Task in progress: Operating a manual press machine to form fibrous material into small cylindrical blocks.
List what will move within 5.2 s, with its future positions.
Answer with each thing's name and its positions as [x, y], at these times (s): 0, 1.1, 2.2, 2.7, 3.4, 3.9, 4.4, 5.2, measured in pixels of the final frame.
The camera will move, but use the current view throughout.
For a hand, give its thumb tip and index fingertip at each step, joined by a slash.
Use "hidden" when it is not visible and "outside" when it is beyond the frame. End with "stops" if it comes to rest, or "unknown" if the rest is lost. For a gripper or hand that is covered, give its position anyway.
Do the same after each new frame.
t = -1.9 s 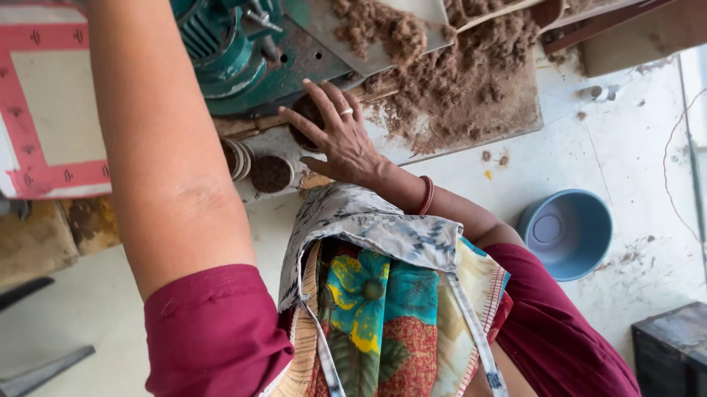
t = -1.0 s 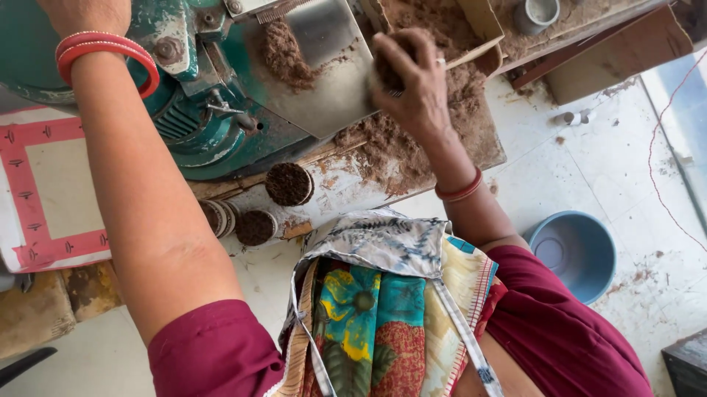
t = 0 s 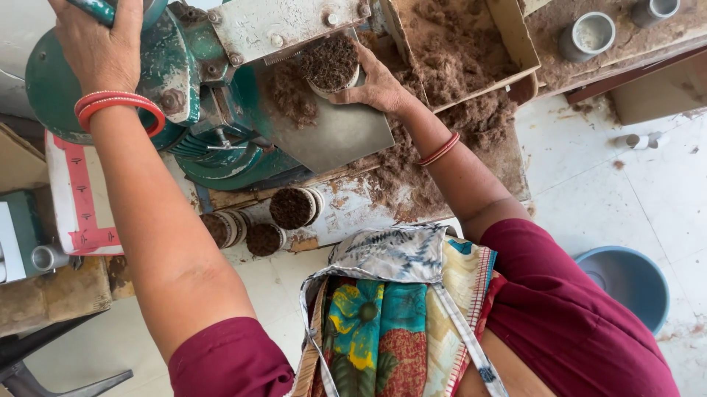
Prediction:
left hand: [130, 10]/outside outside [129, 6]/[113, 4] [134, 1]/outside [133, 1]/outside [134, 10]/outside outside [133, 9]/[117, 5]
right hand: [334, 103]/[354, 38] [330, 70]/[334, 25] [332, 84]/[343, 25] [333, 74]/[351, 27] [336, 96]/[341, 38] [324, 74]/[319, 41] [345, 102]/[338, 51] [328, 93]/[323, 50]

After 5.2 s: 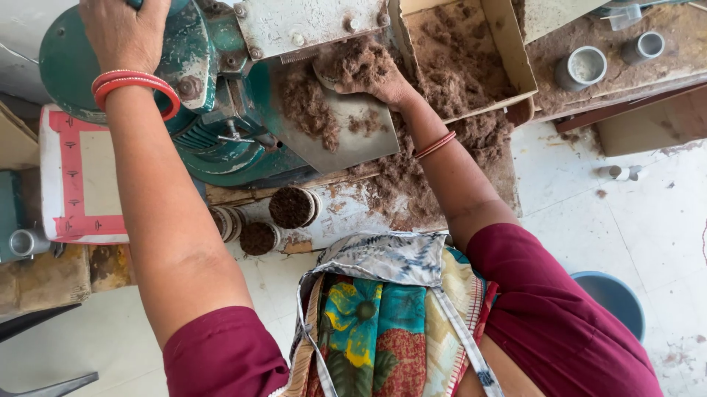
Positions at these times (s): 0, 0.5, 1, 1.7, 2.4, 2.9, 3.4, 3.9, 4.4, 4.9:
white cylindrical mold with brown fiber: [340, 66] [338, 57] [346, 79] [338, 58] [350, 82] [343, 71] [336, 57] [348, 82] [340, 69] [340, 61]
right hand: [338, 97]/[336, 55] [346, 75]/[346, 43] [362, 113]/[355, 67] [334, 83]/[328, 57] [356, 120]/[357, 86] [343, 98]/[340, 71] [334, 76]/[335, 53] [353, 115]/[364, 67] [339, 94]/[339, 57] [338, 78]/[335, 42]

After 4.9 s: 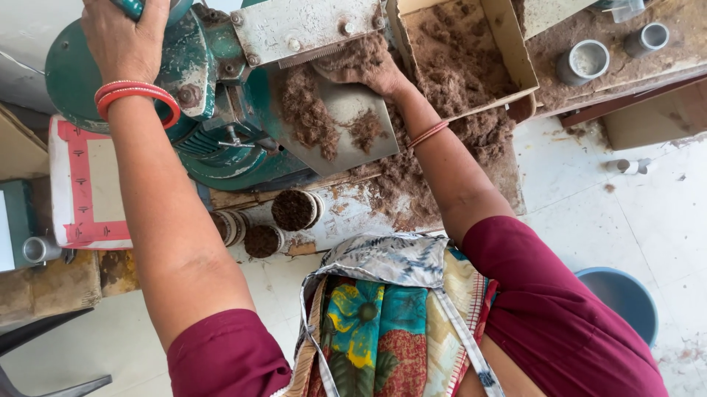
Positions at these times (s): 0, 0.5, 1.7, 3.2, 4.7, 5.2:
white cylindrical mold with brown fiber: [337, 62] [341, 78] [350, 91] [333, 59] [333, 58] [342, 87]
right hand: [335, 79]/[332, 43] [342, 112]/[355, 54] [377, 99]/[371, 67] [333, 69]/[335, 42] [331, 69]/[338, 44] [355, 118]/[353, 61]

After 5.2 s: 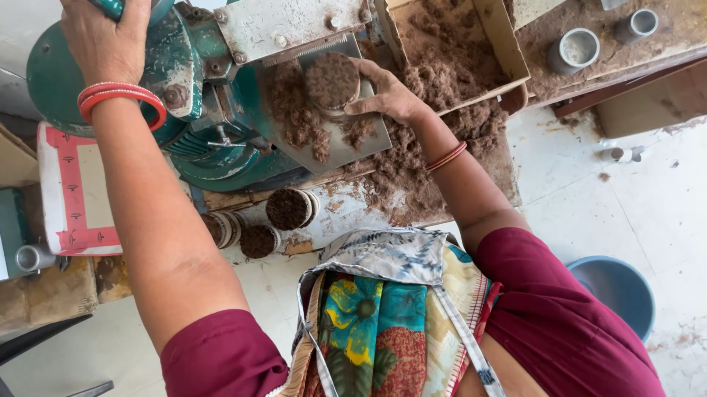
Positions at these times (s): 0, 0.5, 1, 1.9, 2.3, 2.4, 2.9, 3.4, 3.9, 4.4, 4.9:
white cylindrical mold with brown fiber: [333, 84] [325, 67] [322, 55] [325, 72] [323, 59] [322, 54] [336, 80] [323, 62] [323, 52] [333, 79] [322, 59]
right hand: [346, 114]/[342, 58] [330, 92]/[336, 40] [321, 62]/[319, 38] [332, 99]/[341, 42] [326, 77]/[335, 31] [326, 69]/[330, 32] [344, 117]/[351, 57] [327, 90]/[347, 34] [317, 60]/[316, 24] [343, 115]/[341, 52] [325, 85]/[338, 30]

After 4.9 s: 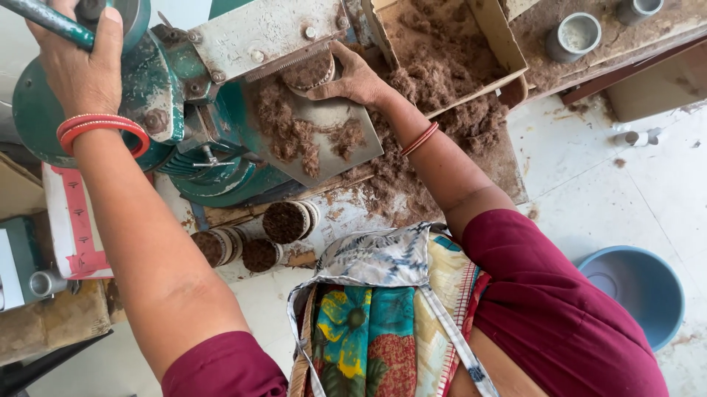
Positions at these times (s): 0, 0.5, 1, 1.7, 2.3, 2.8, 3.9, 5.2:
white cylindrical mold with brown fiber: [308, 72] [309, 63] [317, 84] [313, 66] [320, 93] [312, 72] [313, 80] [313, 82]
left hand: [109, 35]/[86, 6] [110, 40]/[88, 2] [108, 21]/[55, 3] [116, 23]/[93, 6] [114, 27]/[75, 16] [117, 24]/[70, 8] [112, 27]/[77, 18] unknown
right hand: [312, 98]/[322, 41] [308, 82]/[305, 41] [322, 122]/[322, 55] [311, 72]/[311, 34] [329, 128]/[324, 64] [315, 97]/[324, 40] [317, 111]/[328, 51] [317, 112]/[327, 52]

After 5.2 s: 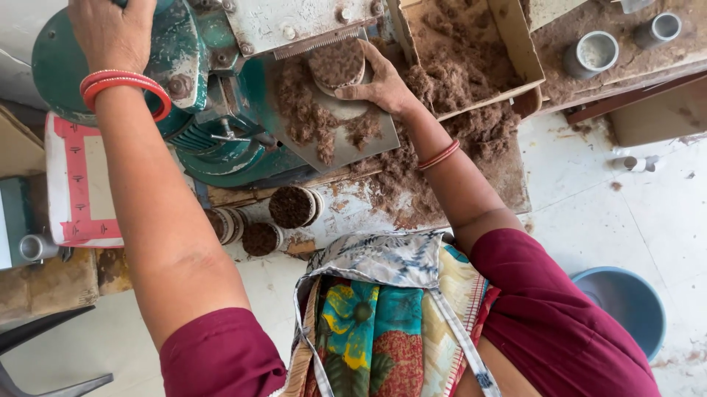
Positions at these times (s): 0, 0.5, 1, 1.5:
white cylindrical mold with brown fiber: [337, 66] [330, 43] [345, 80] [335, 59]
right hand: [338, 97]/[353, 37] [329, 45]/[342, 19] [361, 116]/[358, 53] [337, 81]/[355, 26]

